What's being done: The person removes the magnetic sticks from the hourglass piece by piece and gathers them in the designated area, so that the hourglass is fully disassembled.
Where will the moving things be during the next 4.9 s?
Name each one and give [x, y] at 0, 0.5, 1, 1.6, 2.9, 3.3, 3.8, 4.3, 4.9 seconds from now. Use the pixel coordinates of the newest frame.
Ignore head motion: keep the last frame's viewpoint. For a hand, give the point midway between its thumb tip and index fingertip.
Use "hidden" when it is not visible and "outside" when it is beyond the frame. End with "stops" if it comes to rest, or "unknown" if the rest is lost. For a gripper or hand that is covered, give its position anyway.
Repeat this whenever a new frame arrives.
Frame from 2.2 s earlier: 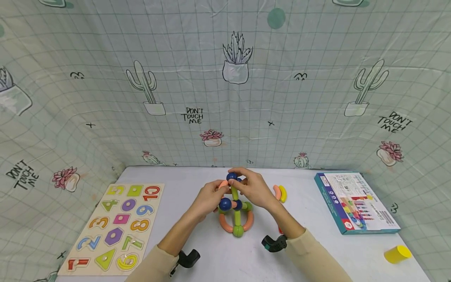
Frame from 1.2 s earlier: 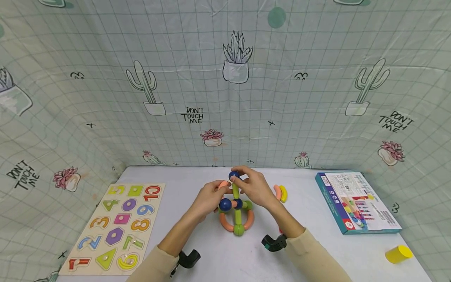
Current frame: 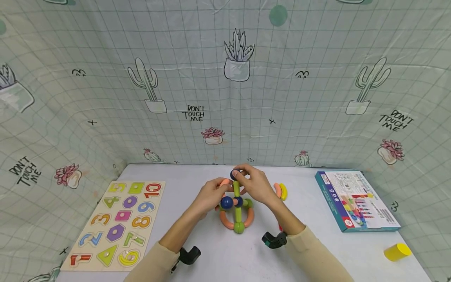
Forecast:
dark blue magnetic ball: [235, 175] [235, 173] [238, 172] [249, 183] stops
right hand: [234, 171] [235, 169] [238, 168] [248, 183] [252, 179] [251, 175] [238, 188] [237, 191] [238, 193]

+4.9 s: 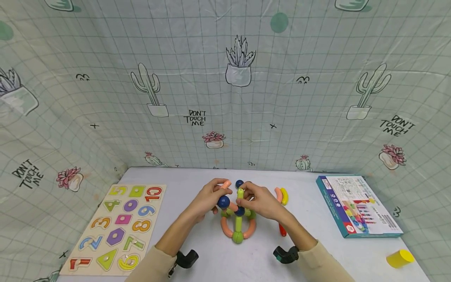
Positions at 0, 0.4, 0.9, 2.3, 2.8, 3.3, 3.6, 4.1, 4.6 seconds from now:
straight green magnetic stick: [240, 197] [240, 198] [241, 197] [291, 221] [288, 225] stops
curved pink magnetic stick: [225, 185] [226, 185] [226, 185] [230, 184] [230, 185] [230, 185] [231, 185] [236, 187] [239, 188]
left hand: [230, 184] [232, 182] [235, 190] [236, 191] [236, 191] [236, 190] [236, 191] [240, 193] [236, 190]
right hand: [238, 197] [239, 200] [239, 199] [289, 216] [287, 220] [286, 220] [283, 213] [244, 186] [240, 188]

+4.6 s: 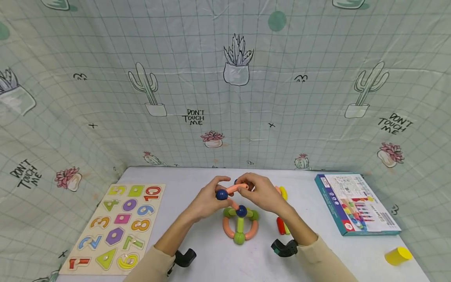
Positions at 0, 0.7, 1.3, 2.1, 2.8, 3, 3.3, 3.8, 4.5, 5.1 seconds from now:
curved pink magnetic stick: [237, 187] [242, 203] [244, 203] [272, 191] [290, 195] stops
dark blue magnetic ball: [221, 194] [227, 192] [226, 191] [225, 192] [226, 192] [226, 192] [228, 192] [228, 193] [229, 192] [231, 191]
right hand: [238, 187] [235, 194] [236, 194] [266, 180] [290, 188] [290, 188] [289, 188] [289, 189] [267, 183] [237, 196]

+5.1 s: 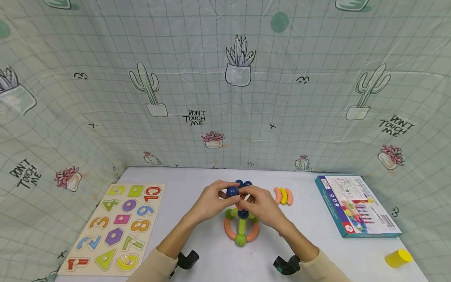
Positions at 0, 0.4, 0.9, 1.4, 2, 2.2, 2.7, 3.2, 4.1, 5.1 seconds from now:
straight pink magnetic stick: [240, 205] [240, 203] [242, 201] [243, 202] [242, 202] [243, 202] [241, 203] [241, 203] [245, 201] [285, 191]
left hand: [242, 191] [241, 187] [232, 186] [233, 187] [232, 185] [229, 184] [242, 211] [246, 211] stops
right hand: [238, 197] [238, 197] [241, 197] [243, 200] [244, 203] [243, 203] [242, 204] [242, 205] [244, 202] [285, 187]

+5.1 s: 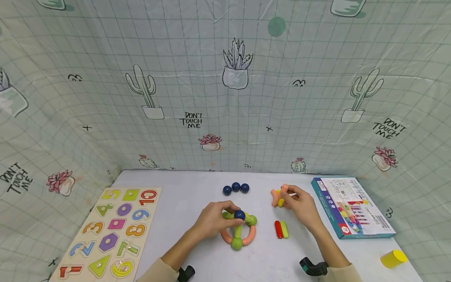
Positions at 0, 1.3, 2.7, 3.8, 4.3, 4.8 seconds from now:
straight pink magnetic stick: [283, 193] [289, 228] hidden [289, 227] stops
right hand: [282, 189] [287, 223] [252, 212] [237, 221] stops

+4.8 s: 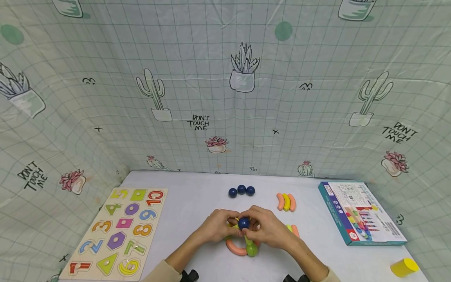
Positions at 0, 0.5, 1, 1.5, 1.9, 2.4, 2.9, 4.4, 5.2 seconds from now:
dark blue magnetic ball: [244, 223] [244, 223] [244, 224] [244, 222] [246, 221] [250, 210] [245, 204] [242, 195] [241, 196]
right hand: [243, 224] [243, 223] [244, 223] [244, 222] [245, 221] [249, 208] [245, 202] [245, 195] [246, 207]

